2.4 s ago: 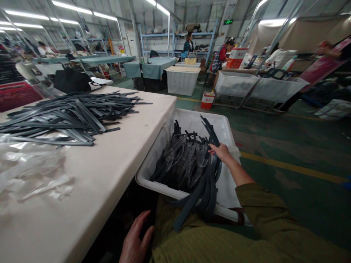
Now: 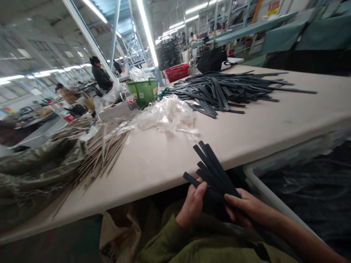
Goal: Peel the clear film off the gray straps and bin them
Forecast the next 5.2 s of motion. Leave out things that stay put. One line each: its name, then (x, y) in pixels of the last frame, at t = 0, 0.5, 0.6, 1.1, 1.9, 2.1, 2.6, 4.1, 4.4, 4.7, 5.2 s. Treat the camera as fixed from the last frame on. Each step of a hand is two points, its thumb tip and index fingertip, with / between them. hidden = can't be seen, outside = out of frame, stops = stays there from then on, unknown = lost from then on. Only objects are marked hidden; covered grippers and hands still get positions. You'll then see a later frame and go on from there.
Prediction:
bundle of gray straps: (217, 181) (243, 161) (251, 162) (255, 162) (205, 159) (214, 153) (217, 155) (251, 188) (251, 187) (243, 189) (286, 210)
clear film sleeve: hidden hidden hidden (186, 122) (188, 138) (189, 139) (196, 145) (200, 156) (201, 156) (205, 156) (209, 155)
gray strap: hidden hidden hidden hidden hidden hidden hidden (229, 184) (229, 183) (228, 186) (239, 192)
left hand: (206, 180)/(213, 183) (204, 161)/(209, 161) (199, 151)/(200, 149) (192, 133)/(193, 134) (191, 155)/(196, 157) (194, 154)/(197, 154) (216, 180)/(218, 184) (212, 165)/(209, 169) (213, 166)/(210, 170) (219, 172)/(217, 175) (234, 184)/(233, 189)
right hand: (222, 194)/(231, 218) (240, 177)/(242, 195) (249, 173)/(243, 187) (254, 171)/(242, 177) (213, 172)/(209, 172) (215, 170)/(208, 175) (216, 173)/(212, 178) (253, 207)/(248, 215) (252, 206)/(248, 212) (245, 203)/(244, 211) (278, 225)/(281, 241)

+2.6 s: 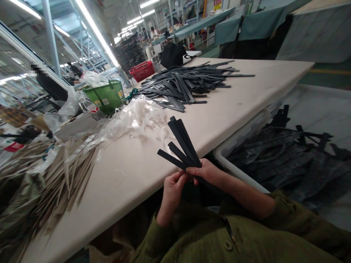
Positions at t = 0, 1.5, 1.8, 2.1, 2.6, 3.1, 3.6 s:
bundle of gray straps: (185, 150) (218, 172) (218, 171) (213, 174) (246, 182) (260, 186) hidden
clear film sleeve: (166, 145) (171, 154) (172, 155) (176, 154) (181, 151) (190, 144) (191, 141)
gray strap: hidden (200, 174) (200, 173) (200, 176) (211, 178) (219, 173) (214, 166)
left hand: (189, 174)/(192, 177) (182, 161)/(183, 165) (183, 162)/(184, 165) (190, 165)/(191, 168) (205, 173)/(206, 177) (227, 178)/(228, 183) (233, 183)/(233, 188)
right hand: (186, 169)/(186, 173) (221, 190)/(221, 196) (221, 188)/(220, 194) (215, 188)/(217, 194) (241, 198)/(247, 210) (251, 195)/(257, 210) unknown

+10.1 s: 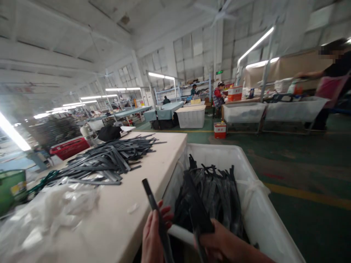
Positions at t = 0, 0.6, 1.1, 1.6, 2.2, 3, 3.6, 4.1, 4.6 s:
bundle of gray straps: (199, 210) (194, 202) (205, 194) (232, 194) (256, 185) (246, 222) (245, 222) (214, 239) outside
clear film sleeve: (167, 248) outside outside (198, 249) (213, 187) (219, 204) hidden hidden hidden
gray strap: (159, 219) (188, 235) (196, 232) (205, 230) (221, 179) (221, 202) hidden hidden hidden
left hand: (154, 210)/(158, 205) (195, 237)/(193, 223) unknown
right hand: (189, 233)/(195, 246) (185, 219)/(190, 223) (198, 222)/(197, 221) (213, 199)/(212, 202) (239, 160)/(243, 165) (227, 178)/(229, 180) (230, 178)/(232, 177) unknown

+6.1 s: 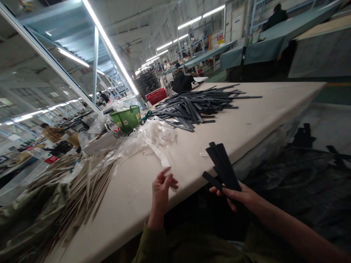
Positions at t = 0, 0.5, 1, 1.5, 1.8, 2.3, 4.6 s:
bundle of gray straps: (225, 172) (192, 165) (200, 165) (226, 196) (222, 193) (239, 207) (256, 221)
clear film sleeve: (160, 156) (164, 167) (168, 169) (171, 167) (173, 168) (173, 168) (176, 182)
gray strap: (214, 182) (184, 172) (190, 172) (213, 200) (213, 197) (207, 191) (196, 192)
left hand: (172, 174)/(170, 167) (192, 198)/(189, 187) (197, 198)/(199, 204) (190, 181)/(192, 185) (204, 192)/(206, 194) (215, 197)/(218, 200) (226, 204)/(230, 206)
right hand: (221, 189)/(214, 193) (188, 178)/(188, 181) (195, 179)/(195, 183) (224, 210)/(228, 223) (219, 204)/(223, 216) (238, 212)/(248, 227) (251, 212)/(251, 222)

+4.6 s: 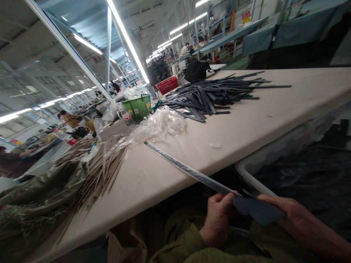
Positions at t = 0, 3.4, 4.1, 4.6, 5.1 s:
bundle of gray straps: (263, 210) outside outside outside (281, 192)
clear film sleeve: (184, 168) outside outside hidden hidden
gray strap: (203, 179) outside outside hidden hidden
left hand: (233, 192)/(236, 194) (247, 217)/(247, 201) (239, 215)/(239, 203) (245, 219)/(246, 204) (234, 195)/(234, 186)

